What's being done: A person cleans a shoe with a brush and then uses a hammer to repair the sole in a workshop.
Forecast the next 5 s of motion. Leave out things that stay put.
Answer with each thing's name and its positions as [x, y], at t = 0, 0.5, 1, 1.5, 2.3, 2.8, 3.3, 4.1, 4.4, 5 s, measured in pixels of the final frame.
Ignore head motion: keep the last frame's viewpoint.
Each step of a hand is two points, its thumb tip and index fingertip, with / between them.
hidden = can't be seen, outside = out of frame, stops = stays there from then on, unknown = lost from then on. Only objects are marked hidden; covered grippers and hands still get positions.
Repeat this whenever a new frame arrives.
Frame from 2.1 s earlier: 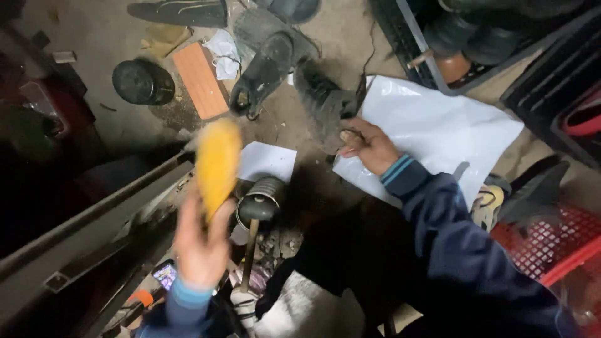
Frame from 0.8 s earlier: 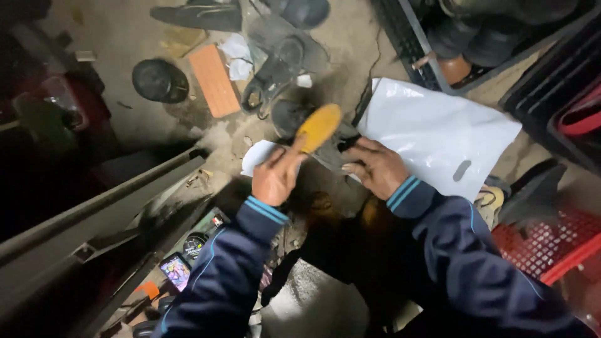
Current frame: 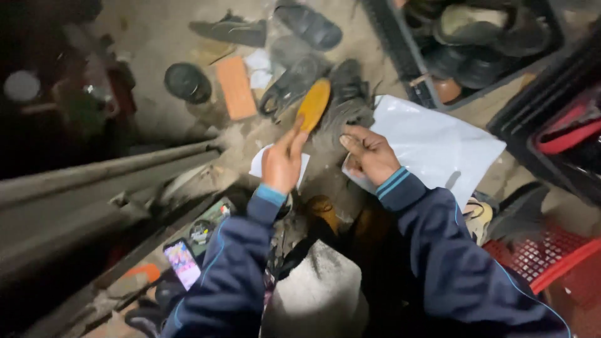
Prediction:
yellow shoe brush: [311, 111] [333, 123] [329, 132] [292, 148] [326, 266] [317, 236] [307, 231] [294, 259] [319, 266] [318, 268]
dark gray lace-up shoe: [342, 111] [341, 85] [353, 96] [371, 139] [429, 183] [360, 207] [353, 214] [348, 278] [371, 299] [358, 309]
left hand: [305, 141]/[303, 125] [313, 159]/[312, 140] [312, 175]/[311, 154] [296, 190]/[290, 168] [328, 325]/[312, 264] [311, 268]/[301, 232] [313, 273]/[303, 238] [292, 296]/[292, 279] [306, 297]/[306, 281] [293, 296]/[293, 281]
right hand: [344, 138]/[340, 132] [370, 100]/[373, 114] [368, 120]/[360, 117] [419, 176]/[412, 206] [435, 247]/[451, 267] [376, 252]/[381, 261] [380, 251]/[375, 263] [372, 293]/[383, 305] [391, 317]/[410, 330] outside

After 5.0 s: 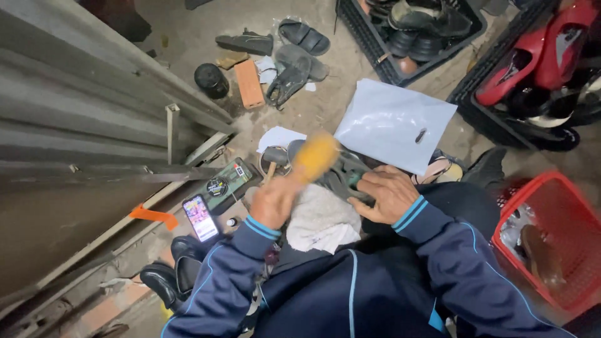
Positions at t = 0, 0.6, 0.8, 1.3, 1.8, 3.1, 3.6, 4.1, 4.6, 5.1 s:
yellow shoe brush: [313, 161] [308, 163] [307, 167] [292, 156] [329, 123] [298, 100] [241, 133] [321, 98] [320, 87] [304, 128]
dark gray lace-up shoe: [341, 175] [342, 170] [337, 169] [344, 152] [353, 158] [378, 107] [322, 109] [325, 96] [350, 119] [349, 154]
left hand: [294, 185]/[294, 171] [299, 184]/[301, 163] [298, 186]/[298, 165] [297, 181]/[283, 165] [352, 165]/[318, 137] [304, 138]/[293, 115] [252, 151]/[240, 144] [307, 124]/[305, 107] [322, 123]/[318, 106] [303, 160]/[305, 145]
right hand: [352, 196]/[367, 198] [360, 182]/[365, 176] [358, 167]/[349, 153] [350, 152]/[355, 141] [366, 143]/[375, 132] [410, 91]/[406, 96] [329, 102]/[337, 95] [346, 97]/[352, 92] [376, 130]/[383, 113] [374, 162]/[377, 150]

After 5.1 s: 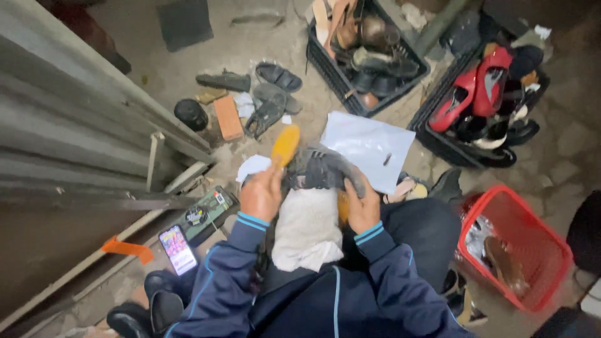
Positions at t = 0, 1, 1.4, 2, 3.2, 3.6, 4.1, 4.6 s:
yellow shoe brush: [284, 150] [324, 176] [327, 179] [337, 125] [341, 133] [333, 164] [343, 148] [319, 147]
dark gray lace-up shoe: [326, 172] [330, 191] [338, 184] [372, 69] [357, 102] [355, 126] [333, 139] [325, 165]
left hand: [284, 180]/[285, 166] [310, 201]/[315, 183] [312, 201]/[316, 183] [322, 153]/[324, 132] [323, 157]/[322, 140] [314, 184]/[318, 172] [329, 178]/[330, 164] [309, 177]/[308, 167]
right hand: [348, 178]/[350, 167] [337, 207]/[347, 185] [360, 172]/[333, 188] [397, 83]/[372, 79] [382, 119]/[357, 118] [379, 137]/[353, 137] [360, 149]/[352, 146] [338, 169]/[340, 156]

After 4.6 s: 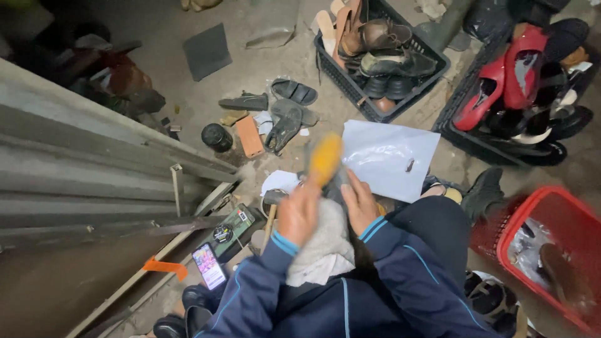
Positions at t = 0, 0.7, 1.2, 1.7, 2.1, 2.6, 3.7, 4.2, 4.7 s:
yellow shoe brush: [323, 162] [319, 208] [289, 189] [305, 201] [288, 184] [307, 200] [317, 239] [294, 217] [302, 215]
dark gray lace-up shoe: [332, 178] [317, 196] [314, 199] [318, 209] [310, 199] [311, 199] [334, 203] [345, 215] [348, 217]
left hand: [315, 193]/[315, 183] [307, 234]/[310, 215] [287, 222]/[286, 206] [293, 221]/[294, 208] [281, 213]/[279, 196] [294, 230]/[292, 212] [295, 264]/[304, 250] [286, 240]/[285, 220] [292, 239]/[292, 219]
right hand: [344, 182]/[348, 168] [331, 232]/[339, 209] [331, 234]/[333, 201] [333, 240]/[335, 206] [323, 240]/[330, 206] [321, 236]/[330, 207] [321, 197]/[325, 177] [357, 218]/[367, 211] [351, 212]/[368, 204]

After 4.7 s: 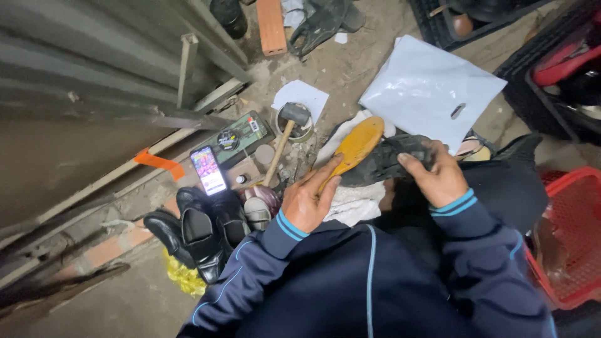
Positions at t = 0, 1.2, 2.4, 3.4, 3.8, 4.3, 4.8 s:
yellow shoe brush: [355, 149] [391, 157] [405, 163] stops
dark gray lace-up shoe: [390, 161] [373, 128] [385, 134] stops
left hand: [336, 175]/[342, 151] [348, 176]/[354, 170] [323, 168]/[316, 153] [236, 184]/[213, 169] [235, 183]/[213, 169] [233, 184]/[207, 171] [233, 187]/[206, 169]
right hand: [399, 157]/[417, 151] [424, 131]/[420, 115] [416, 146]/[425, 141] stops

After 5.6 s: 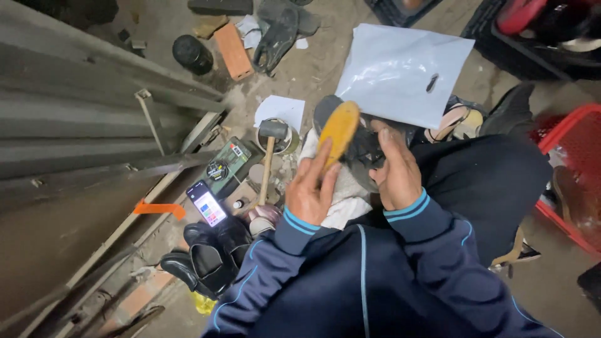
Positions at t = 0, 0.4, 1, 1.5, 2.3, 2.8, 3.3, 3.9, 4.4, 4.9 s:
yellow shoe brush: [336, 136] [342, 147] [308, 139] [300, 142] [311, 165] [311, 141] [310, 135] [312, 137] [339, 154] [349, 129]
dark gray lace-up shoe: [357, 146] [348, 138] [344, 138] [336, 142] [345, 142] [349, 140] [353, 139] [356, 138] [365, 142] [368, 133]
left hand: [337, 172]/[335, 146] [319, 169]/[323, 156] [301, 165]/[299, 143] [297, 170]/[299, 147] [306, 191]/[304, 167] [316, 159]/[305, 136] [313, 151]/[303, 130] [313, 153]/[300, 131] [335, 170]/[328, 145] [349, 155]/[346, 125]
right hand: [383, 127]/[375, 116] [384, 130]/[374, 116] [344, 162]/[351, 114] [357, 174]/[365, 127] [379, 134]/[376, 147] [356, 149]/[352, 150] [362, 149]/[351, 153] [368, 156]/[357, 159] [367, 162]/[350, 159] [378, 145]/[354, 146]

